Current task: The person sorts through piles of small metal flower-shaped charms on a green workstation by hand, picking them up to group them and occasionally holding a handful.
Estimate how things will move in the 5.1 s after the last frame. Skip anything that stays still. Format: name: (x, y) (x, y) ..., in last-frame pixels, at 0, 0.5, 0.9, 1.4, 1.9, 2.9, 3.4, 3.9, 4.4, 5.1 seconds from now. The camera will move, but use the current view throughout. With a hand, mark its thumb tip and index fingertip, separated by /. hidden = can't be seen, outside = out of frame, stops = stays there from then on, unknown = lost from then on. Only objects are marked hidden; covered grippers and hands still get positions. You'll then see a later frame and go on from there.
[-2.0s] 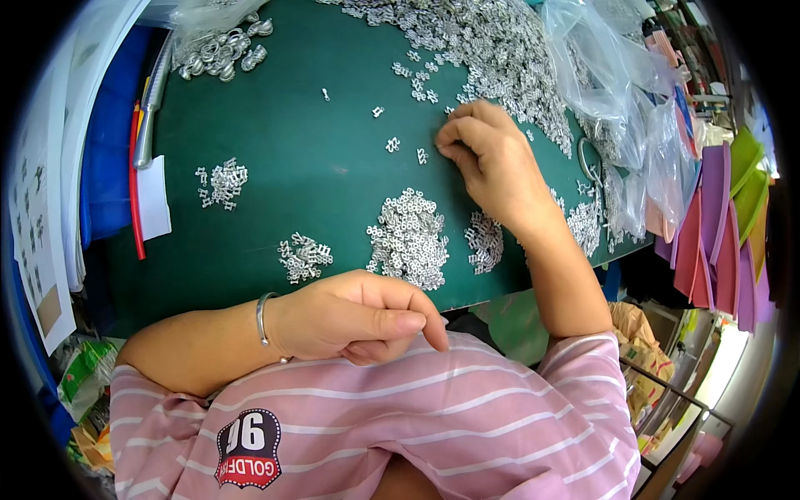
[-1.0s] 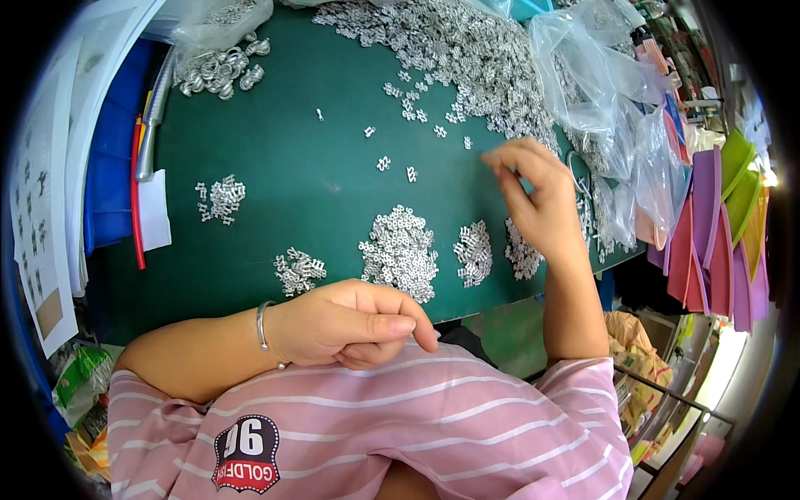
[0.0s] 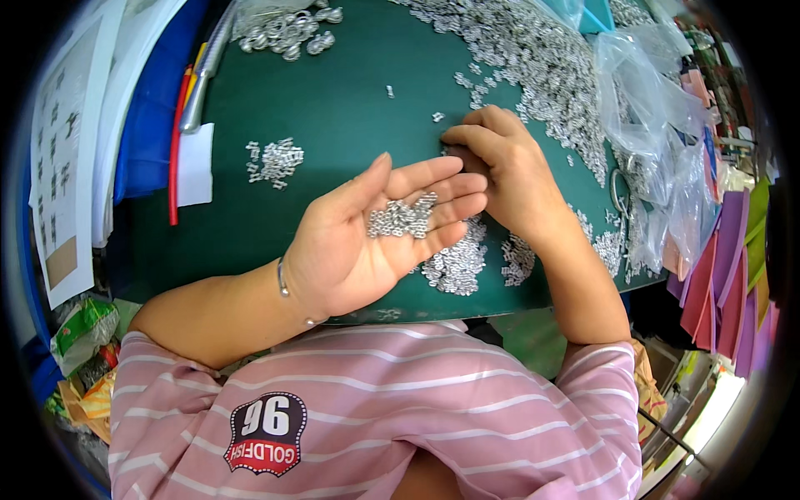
handful of silver flower charms: (402, 217) (401, 211) (418, 204) hidden hidden hidden hidden hidden hidden hidden
silver flower charm: (473, 166) (473, 166) (473, 166) (473, 166) (473, 166) (473, 166) (473, 166) (476, 174) (518, 164) hidden
left hand: (382, 150)/(456, 166) (364, 139)/(447, 151) (411, 198)/(452, 130) (554, 234)/(593, 194) (415, 160)/(436, 125) (290, 113)/(298, 87) (292, 113)/(300, 86) (297, 110)/(306, 83) (299, 117)/(307, 89) (306, 118)/(313, 92)
right hand: (462, 153)/(457, 141) (510, 196)/(509, 183) (535, 207)/(504, 160) (539, 190)/(515, 162) (637, 225)/(626, 207) (566, 164)/(563, 150) (502, 207)/(503, 200) (489, 172)/(488, 156) (523, 168)/(519, 152) (498, 170)/(497, 158)

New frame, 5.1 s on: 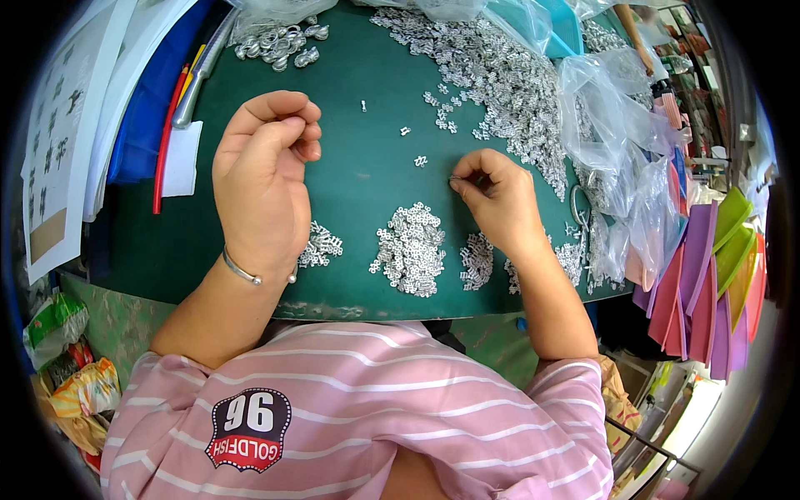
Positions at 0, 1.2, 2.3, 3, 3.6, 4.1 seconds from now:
small silver charm: (405, 130) (405, 130) (407, 127) (234, 153) hidden hidden
left hand: (289, 122)/(298, 99) (282, 117)/(292, 96) (397, 132)/(399, 123) (227, 145)/(231, 136) (354, 117)/(347, 109) (428, 100)/(448, 92)
right hand: (460, 182)/(459, 171) (402, 188)/(397, 179) (556, 258)/(565, 253) (551, 258)/(559, 251) stops

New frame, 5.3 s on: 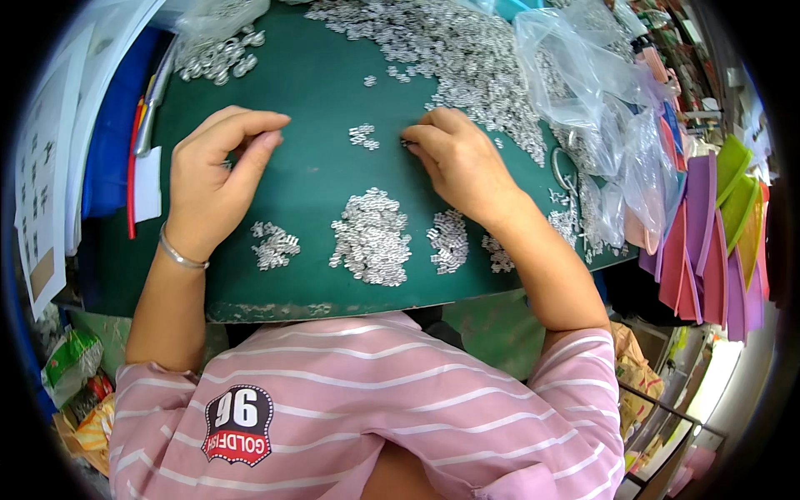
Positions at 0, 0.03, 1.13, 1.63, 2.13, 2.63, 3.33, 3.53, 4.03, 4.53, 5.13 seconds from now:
right hand: (422, 146)/(414, 137) (424, 145)/(415, 137) (435, 192)/(405, 168) (422, 144)/(391, 127) (419, 132)/(415, 125) (418, 147)/(406, 136) (416, 110)/(396, 99) (422, 122)/(407, 113) (414, 112)/(385, 92) (448, 141)/(410, 124) (406, 127)/(408, 120)

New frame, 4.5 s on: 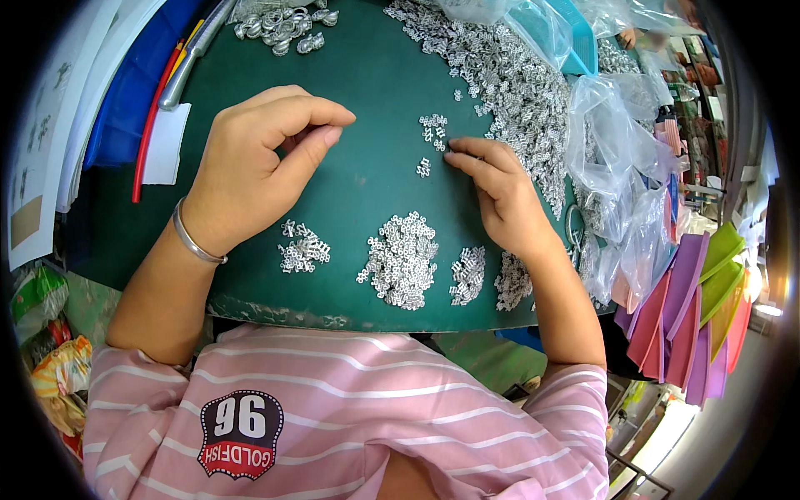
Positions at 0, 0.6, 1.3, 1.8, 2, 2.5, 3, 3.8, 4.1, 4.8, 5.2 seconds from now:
right hand: (489, 179)/(460, 154) (454, 156)/(459, 149) (446, 188)/(442, 179) (432, 126)/(428, 113) (481, 106)/(473, 95) (465, 112)/(463, 104) (457, 109)/(458, 105) (475, 111)/(474, 104) (510, 110)/(501, 105) (466, 126)/(466, 115) (516, 117)/(513, 113)

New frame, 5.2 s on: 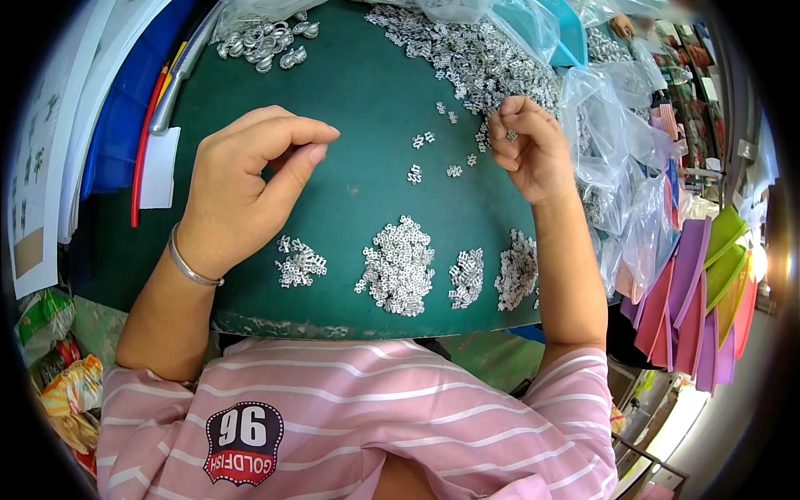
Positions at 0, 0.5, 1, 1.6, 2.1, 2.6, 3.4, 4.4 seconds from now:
right hand: (507, 116)/(503, 112) (459, 128)/(463, 122) (480, 100)/(467, 93) (458, 124)/(458, 117) (458, 124)/(460, 118) (476, 103)/(467, 96) (480, 113)/(479, 113) (585, 250)/(583, 239)

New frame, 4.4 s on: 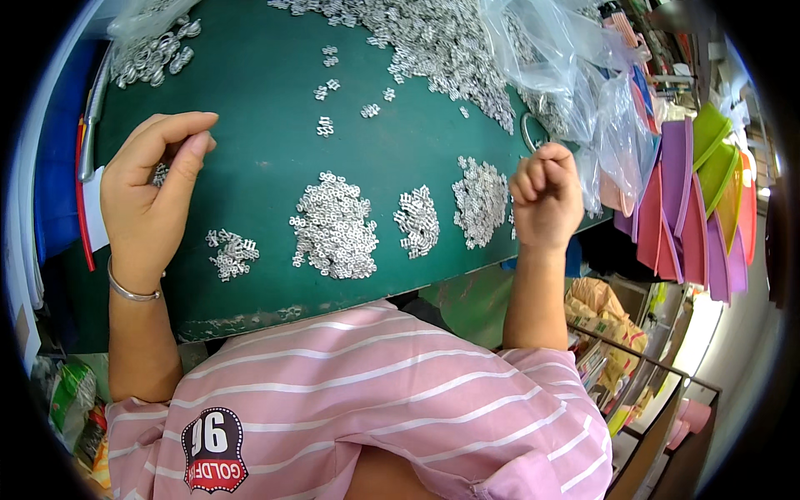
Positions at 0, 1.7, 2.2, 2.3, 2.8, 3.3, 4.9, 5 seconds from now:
left hand: (200, 140)/(209, 120) (200, 138)/(209, 118) (203, 138)/(212, 120) (202, 138)/(212, 119) (203, 137)/(213, 120) (203, 139)/(212, 121) (201, 121)/(208, 105) (201, 114)/(208, 100)
right hand: (550, 163)/(545, 151) (404, 104)/(402, 96) (400, 99)/(396, 83) (405, 101)/(402, 87) (435, 105)/(424, 95) (424, 105)/(416, 101) (357, 99)/(355, 89) (338, 114)/(336, 101)

